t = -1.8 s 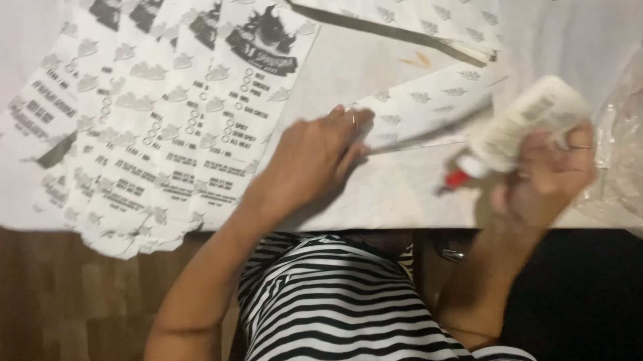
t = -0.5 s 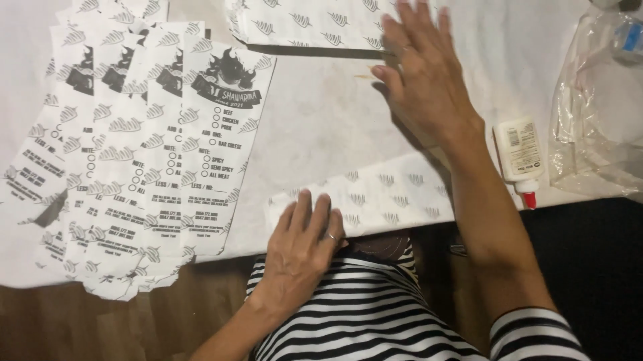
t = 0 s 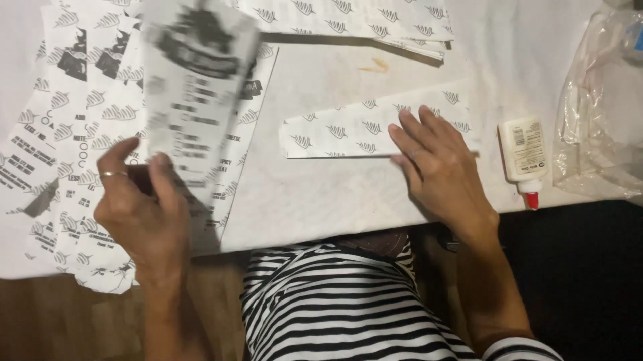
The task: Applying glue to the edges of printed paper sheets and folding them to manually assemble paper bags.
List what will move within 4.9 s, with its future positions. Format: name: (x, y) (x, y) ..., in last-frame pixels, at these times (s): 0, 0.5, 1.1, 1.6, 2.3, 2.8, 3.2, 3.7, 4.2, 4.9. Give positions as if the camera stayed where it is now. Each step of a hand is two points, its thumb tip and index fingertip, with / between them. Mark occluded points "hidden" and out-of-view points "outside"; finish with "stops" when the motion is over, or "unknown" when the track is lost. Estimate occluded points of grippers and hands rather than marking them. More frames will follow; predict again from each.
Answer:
white glue bottle with red tip: (523, 153) (528, 152) (475, 149) (569, 143) (418, 146) (435, 143) (535, 158) (535, 165) (535, 165) (501, 147)
printed paper bag: (193, 115) (192, 131) (192, 131) (192, 131) (192, 131) (192, 131) (192, 131) (192, 131) (192, 131) hidden
printed paper bag: (377, 128) (388, 128) (393, 119) (398, 118) (388, 117) (376, 124) (388, 127) (384, 125) (373, 145) (172, 135)
printed paper bag: (357, 18) (357, 18) (357, 18) (357, 18) (357, 18) (357, 18) (357, 18) (357, 18) (345, 22) (380, 131)
left hand: (150, 154)/(132, 144) (340, 159)/(349, 130) (342, 141)/(321, 145) (330, 130)/(320, 137) (322, 118)/(319, 125) (330, 142)/(331, 138) (335, 181)/(344, 160) (328, 200)/(332, 158) (388, 237)/(373, 153) (139, 153)/(117, 144)
right hand: (394, 156)/(391, 128) (520, 150)/(533, 143) (465, 151)/(495, 145) (554, 140)/(598, 153) (404, 150)/(442, 134) (437, 148)/(454, 132) (549, 157)/(572, 136) (425, 176)/(458, 125) (379, 64)/(389, 5) (475, 149)/(491, 128)

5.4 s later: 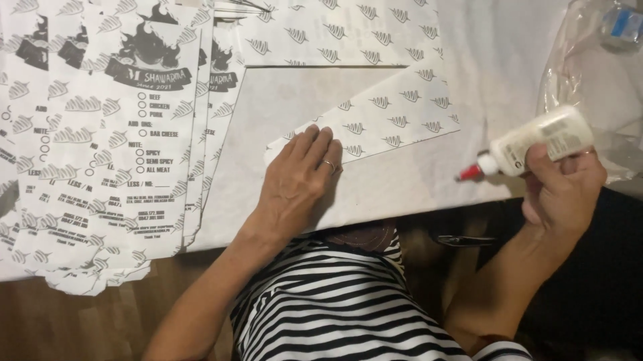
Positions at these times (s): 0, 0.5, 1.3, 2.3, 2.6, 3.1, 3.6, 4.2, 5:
white glue bottle with red tip: (537, 142) (459, 138) (481, 127) (418, 178) (460, 165) (522, 136) (519, 140) (532, 140) (471, 135)
printed paper bag: (372, 118) (373, 120) (381, 117) (374, 120) (369, 124) (358, 202) (110, 119) (99, 128) (99, 128)
printed paper bag: (342, 36) (342, 36) (342, 36) (342, 36) (342, 36) (342, 36) (342, 36) (369, 109) (372, 119)
left hand: (336, 157)/(337, 142) (322, 139)/(317, 147) (319, 128)/(320, 137) (348, 200)/(345, 159) (350, 201)/(347, 159) (295, 222)/(307, 211) (140, 105)/(114, 86) (331, 152)/(328, 132) (311, 144)/(301, 146)
right hand: (534, 143)/(553, 130) (450, 143)/(479, 132) (474, 132)/(510, 129) (423, 173)/(402, 133) (478, 155)/(451, 126) (549, 128)/(531, 110) (546, 134)/(527, 112) (561, 140)/(544, 114) (462, 138)/(493, 134)

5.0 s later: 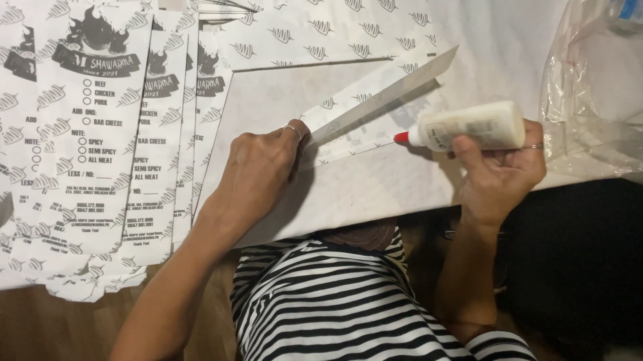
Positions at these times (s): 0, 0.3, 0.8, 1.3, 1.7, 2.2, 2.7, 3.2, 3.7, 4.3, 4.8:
white glue bottle with red tip: (467, 128) (531, 118) (507, 113) (364, 141) (363, 144) (377, 187) (448, 170) (460, 157) (510, 137) (509, 139) (530, 140)
printed paper bag: (362, 115) (361, 115) (359, 110) (352, 98) (350, 101) (358, 114) (355, 117) (352, 118) (349, 180) (128, 132) (107, 138)
printed paper bag: (327, 36) (327, 36) (327, 36) (327, 36) (327, 36) (327, 36) (327, 36) (327, 36) (327, 36) (327, 36) (349, 87)
left hand: (302, 143)/(292, 146) (298, 142)/(289, 144) (298, 132)/(292, 140) (293, 113)/(291, 121) (298, 122)/(299, 138) (332, 188)/(334, 148) (349, 199)/(335, 149) (329, 207)/(262, 146) (308, 221)/(338, 193) (168, 90)/(146, 55) (317, 140)/(318, 99)
right hand: (458, 133)/(490, 126) (521, 115)/(556, 117) (499, 113)/(529, 112) (359, 152)/(384, 134) (368, 157)/(384, 125) (384, 174)/(368, 142) (464, 154)/(433, 124) (478, 146)/(454, 118) (535, 126)/(513, 104) (537, 129)/(512, 106) (562, 135)/(531, 120)

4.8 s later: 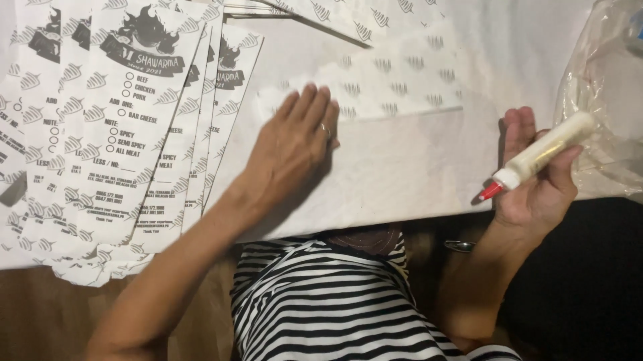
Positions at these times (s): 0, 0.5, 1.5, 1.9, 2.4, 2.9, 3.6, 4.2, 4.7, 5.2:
white glue bottle with red tip: (545, 152) (554, 148) (541, 132) (453, 134) (336, 154) (388, 186) (470, 167) (519, 161) (525, 160) (526, 161)
printed paper bag: (367, 88) (373, 121) (380, 116) (374, 112) (367, 102) (367, 120) (366, 124) (354, 137) (175, 116) (133, 126)
printed paper bag: (367, 15) (367, 15) (367, 15) (367, 15) (367, 15) (367, 15) (367, 15) (367, 15) (367, 15) (353, 22)
left hand: (332, 139)/(336, 99) (333, 160)/(336, 141) (320, 128)/(314, 134) (314, 119)/(314, 126) (308, 115)/(312, 125) (336, 174)/(350, 145) (319, 201)/(323, 157) (369, 243)/(367, 159) (131, 131)/(97, 104) (287, 34)/(310, 15)
right hand: (577, 149)/(547, 133) (552, 149)/(589, 131) (534, 127)/(575, 135) (450, 138)/(480, 136) (328, 167)/(355, 148) (396, 182)/(389, 163) (482, 159)/(475, 130) (538, 152)/(518, 127) (549, 153)/(524, 126) (551, 156)/(519, 128)

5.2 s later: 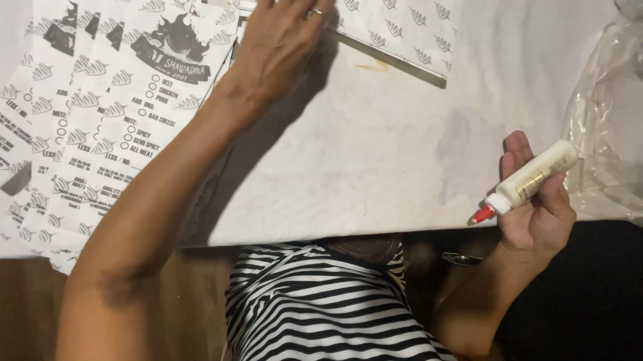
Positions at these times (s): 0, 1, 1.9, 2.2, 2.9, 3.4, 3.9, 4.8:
white glue bottle with red tip: (532, 176) (572, 174) (521, 163) (503, 154) (506, 148) (365, 155) (514, 154) (423, 192)
printed paper bag: (372, 28) (385, 123) (389, 125) (391, 123) (394, 122) (368, 116) (367, 128) (380, 130)
left hand: (302, 37)/(326, 19) (341, 157)/(349, 147) (354, 152)/(336, 150) (319, 142)/(330, 140) (343, 132)/(334, 137) (339, 115)/(331, 128) (343, 159)/(343, 161) (350, 170)/(354, 166)
right hand: (558, 172)/(526, 143) (577, 178)/(609, 155) (512, 161)/(552, 159) (500, 153)/(534, 156) (498, 149)/(534, 154) (357, 166)/(390, 151) (520, 160)/(528, 134) (435, 177)/(419, 147)

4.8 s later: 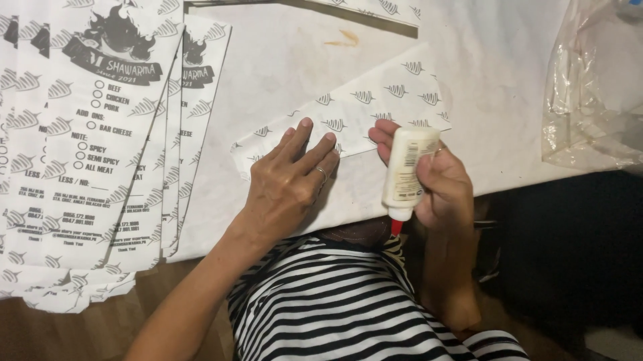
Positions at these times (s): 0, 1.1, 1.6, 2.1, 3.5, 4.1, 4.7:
white glue bottle with red tip: (409, 172) (422, 173) (483, 142) (451, 78) (510, 88) (511, 92) (541, 104)
printed paper bag: (352, 115) (341, 116) (340, 118) (334, 122) (215, 140) (108, 140) (108, 140)
printed paper bag: (377, 8) (377, 8) (377, 8) (377, 8) (377, 8) outside (334, 113)
left hand: (330, 159)/(333, 155) (350, 192)/(341, 154) (337, 191)/(333, 154) (341, 197)/(335, 156) (178, 168)/(145, 134) (299, 27)/outside (302, 137)/(314, 118)
right hand: (418, 156)/(399, 125) (433, 160)/(407, 132) (496, 130)/(474, 105) (467, 63)/(446, 48) (539, 73)/(513, 62) (541, 81)/(509, 70) (578, 98)/(546, 79)

